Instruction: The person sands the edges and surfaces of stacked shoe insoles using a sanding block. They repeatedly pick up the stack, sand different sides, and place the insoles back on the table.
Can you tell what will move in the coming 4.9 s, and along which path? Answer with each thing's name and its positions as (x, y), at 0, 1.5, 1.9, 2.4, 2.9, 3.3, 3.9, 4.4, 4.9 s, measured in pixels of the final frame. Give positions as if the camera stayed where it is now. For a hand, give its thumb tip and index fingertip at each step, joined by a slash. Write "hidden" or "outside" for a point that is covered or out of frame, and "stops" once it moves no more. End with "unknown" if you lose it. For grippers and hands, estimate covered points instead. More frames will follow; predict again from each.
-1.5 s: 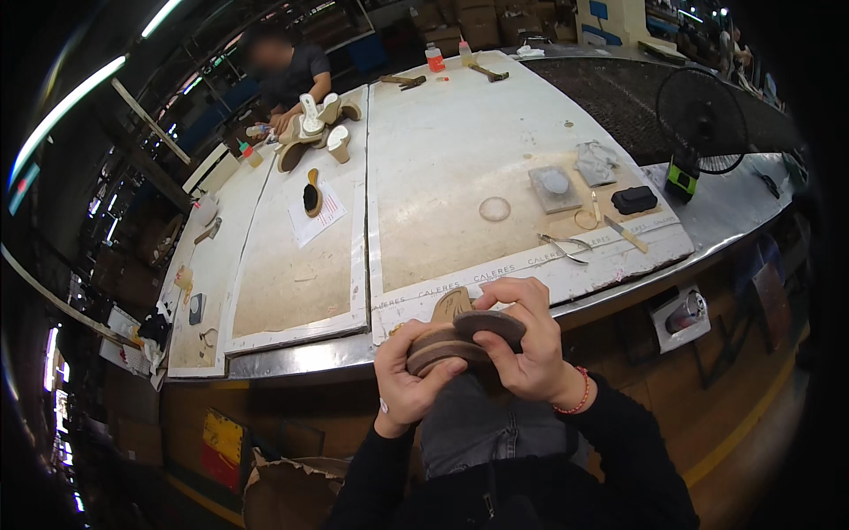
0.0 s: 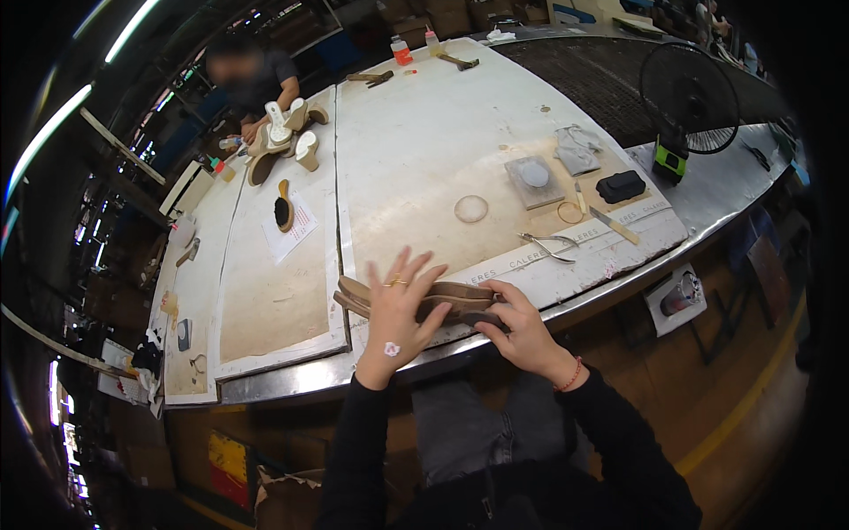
stack of brown shoe insoles: (422, 301) (416, 297) (414, 298) (415, 293) (420, 299) (435, 313) (436, 334) (400, 320) (386, 332)
round dark gray sanding pad: (486, 315) (485, 286) (505, 290) (516, 271) (507, 279) (444, 290) (414, 309) (475, 280) (424, 302)
left hand: (441, 302)/(441, 267) (478, 317)/(457, 279) (476, 318)/(462, 279) (489, 306)/(473, 275) (451, 305)/(427, 279) (467, 311)/(443, 289) (482, 332)/(457, 299) (421, 322)/(396, 293) (399, 339)/(375, 308)
right hand: (479, 330)/(487, 318) (484, 294)/(493, 290) (503, 300)/(511, 294) (511, 283)/(518, 273) (501, 294)/(507, 277) (455, 311)/(450, 287) (435, 315)/(421, 296) (471, 297)/(473, 279) (408, 313)/(412, 294)

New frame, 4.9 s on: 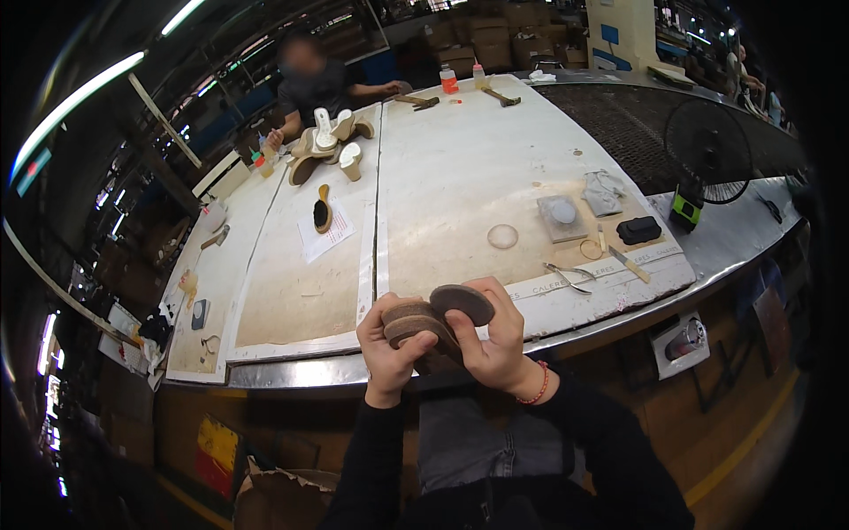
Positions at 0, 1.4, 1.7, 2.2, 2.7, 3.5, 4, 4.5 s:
stack of brown shoe insoles: (422, 329) (375, 331) (378, 333) (383, 332) (380, 327) (381, 331) (387, 339) (385, 331)
round dark gray sanding pad: (462, 305) (408, 307) (412, 308) (425, 315) (406, 295) (408, 303) (430, 329) (427, 315)
left hand: (435, 335)/(414, 307) (364, 323)/(358, 305) (366, 329)/(362, 310) (366, 325)/(365, 302) (364, 317)/(368, 302) stops
right hand: (446, 313)/(451, 297) (401, 316)/(403, 302) (403, 314)/(403, 302) (414, 318)/(414, 304) (396, 302)/(402, 293) (402, 310)/(404, 298) (418, 333)/(420, 320) (416, 319)/(417, 303)

